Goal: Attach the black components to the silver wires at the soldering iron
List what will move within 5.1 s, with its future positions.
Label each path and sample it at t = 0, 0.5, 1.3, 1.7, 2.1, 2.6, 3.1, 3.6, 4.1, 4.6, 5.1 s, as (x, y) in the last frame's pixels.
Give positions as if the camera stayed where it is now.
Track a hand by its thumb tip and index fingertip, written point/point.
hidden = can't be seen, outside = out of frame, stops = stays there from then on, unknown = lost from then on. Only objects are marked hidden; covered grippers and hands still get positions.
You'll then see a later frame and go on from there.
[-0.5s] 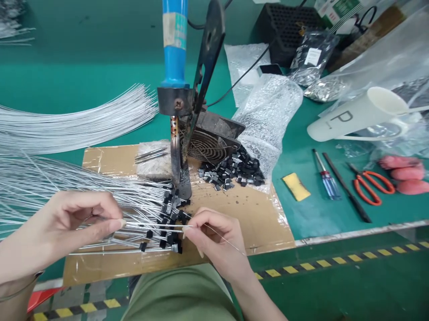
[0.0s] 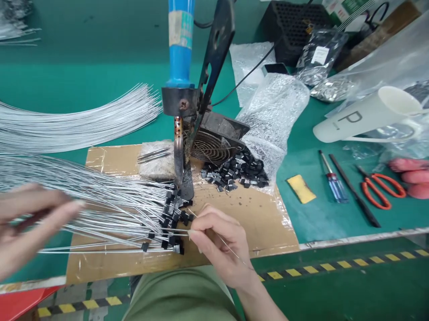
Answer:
pair of silver wires: (121, 227) (129, 225) (150, 217) (152, 217) (153, 217) (156, 222) (156, 221) (156, 222) (155, 220) stops
thin solder wire: (221, 239) (213, 238) (237, 215) (214, 221) (209, 224) stops
right hand: (191, 230)/(193, 245) (184, 227)/(187, 241) (245, 197)/(214, 205) (197, 202)/(180, 209) (177, 215)/(174, 213) (178, 217)/(179, 222) (178, 217)/(180, 221) (180, 218)/(179, 223) (186, 216)/(178, 220) (181, 216)/(178, 217) (182, 212)/(179, 219)

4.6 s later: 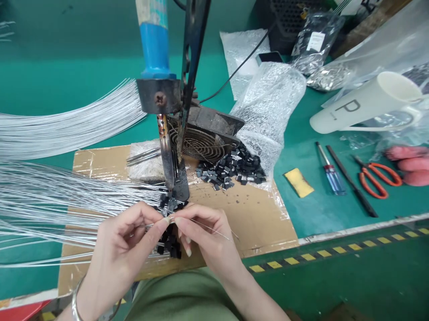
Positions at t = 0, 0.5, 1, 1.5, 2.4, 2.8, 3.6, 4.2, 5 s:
thin solder wire: (204, 226) (205, 225) (204, 222) (203, 229) (207, 224) (209, 224) (206, 224) (205, 227) (259, 215)
left hand: (163, 219)/(163, 231) (162, 221)/(162, 230) (160, 219)/(160, 226) (159, 220)/(162, 226) (163, 222)/(165, 227) (164, 221)/(165, 227) (164, 222)/(167, 223) (166, 222)/(166, 222) (163, 214)/(162, 214)
right hand: (175, 221)/(172, 222) (175, 217)/(174, 224) (181, 214)/(172, 214) (172, 220)/(171, 222) (177, 220)/(177, 226) (178, 220)/(177, 224) (181, 214)/(177, 222) (181, 213)/(175, 220) (227, 186)/(228, 184)

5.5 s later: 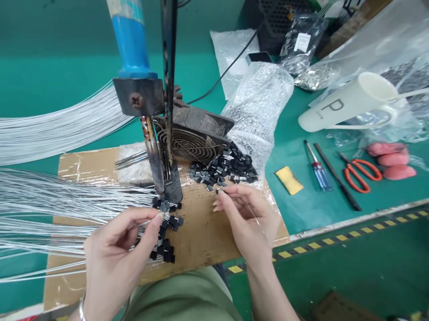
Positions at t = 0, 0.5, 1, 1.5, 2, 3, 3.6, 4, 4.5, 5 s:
pair of silver wires: (143, 224) (143, 224) (143, 224) (144, 228) (145, 228) (142, 218) (139, 216) (138, 213) (137, 211) (137, 209)
thin solder wire: (253, 216) (213, 224) (209, 224) (210, 228) (210, 229) (210, 238) (204, 238) (203, 231) stops
small black component: (221, 190) (178, 216) (172, 218) (170, 217) (171, 218) (171, 211) (169, 204) (169, 202) stops
left hand: (155, 219)/(154, 220) (156, 218)/(155, 220) (156, 218)/(156, 220) (163, 220)/(165, 226) (165, 221)/(167, 229) (163, 213)/(161, 217) (163, 210)/(164, 211) (160, 205)/(162, 211) (162, 204)/(160, 210) (160, 203)/(159, 208)
right hand: (220, 193)/(223, 192) (179, 214)/(180, 221) (174, 215)/(171, 221) (174, 214)/(166, 213) (174, 216)/(166, 213) (194, 217)/(195, 233) (181, 221)/(188, 232) (182, 216)/(190, 230) (180, 214)/(189, 228) (180, 214)/(187, 226)

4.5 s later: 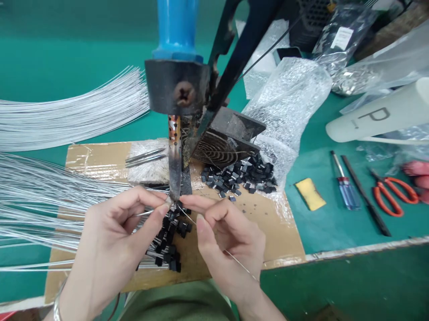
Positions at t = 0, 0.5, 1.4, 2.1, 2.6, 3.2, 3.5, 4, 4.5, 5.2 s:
left hand: (172, 208)/(169, 214) (170, 207)/(168, 212) (167, 206)/(166, 210) (166, 205)/(166, 208) (167, 206)/(165, 208) (165, 207)/(167, 209) (166, 206)/(165, 207) (167, 209)/(168, 210) stops

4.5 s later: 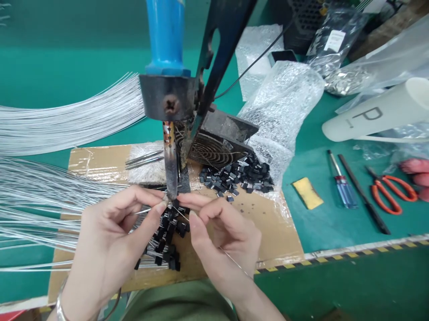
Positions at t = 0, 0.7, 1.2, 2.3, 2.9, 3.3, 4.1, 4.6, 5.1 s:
thin solder wire: (212, 241) (211, 241) (210, 242) (209, 245) (207, 248) stops
right hand: (186, 215)/(193, 234) (185, 217)/(192, 234) (185, 217)/(193, 234) (184, 218)/(190, 234) (183, 217)/(187, 232) (182, 219)/(186, 232) (183, 216)/(185, 230) (182, 217)/(184, 231) (182, 220)/(184, 233)

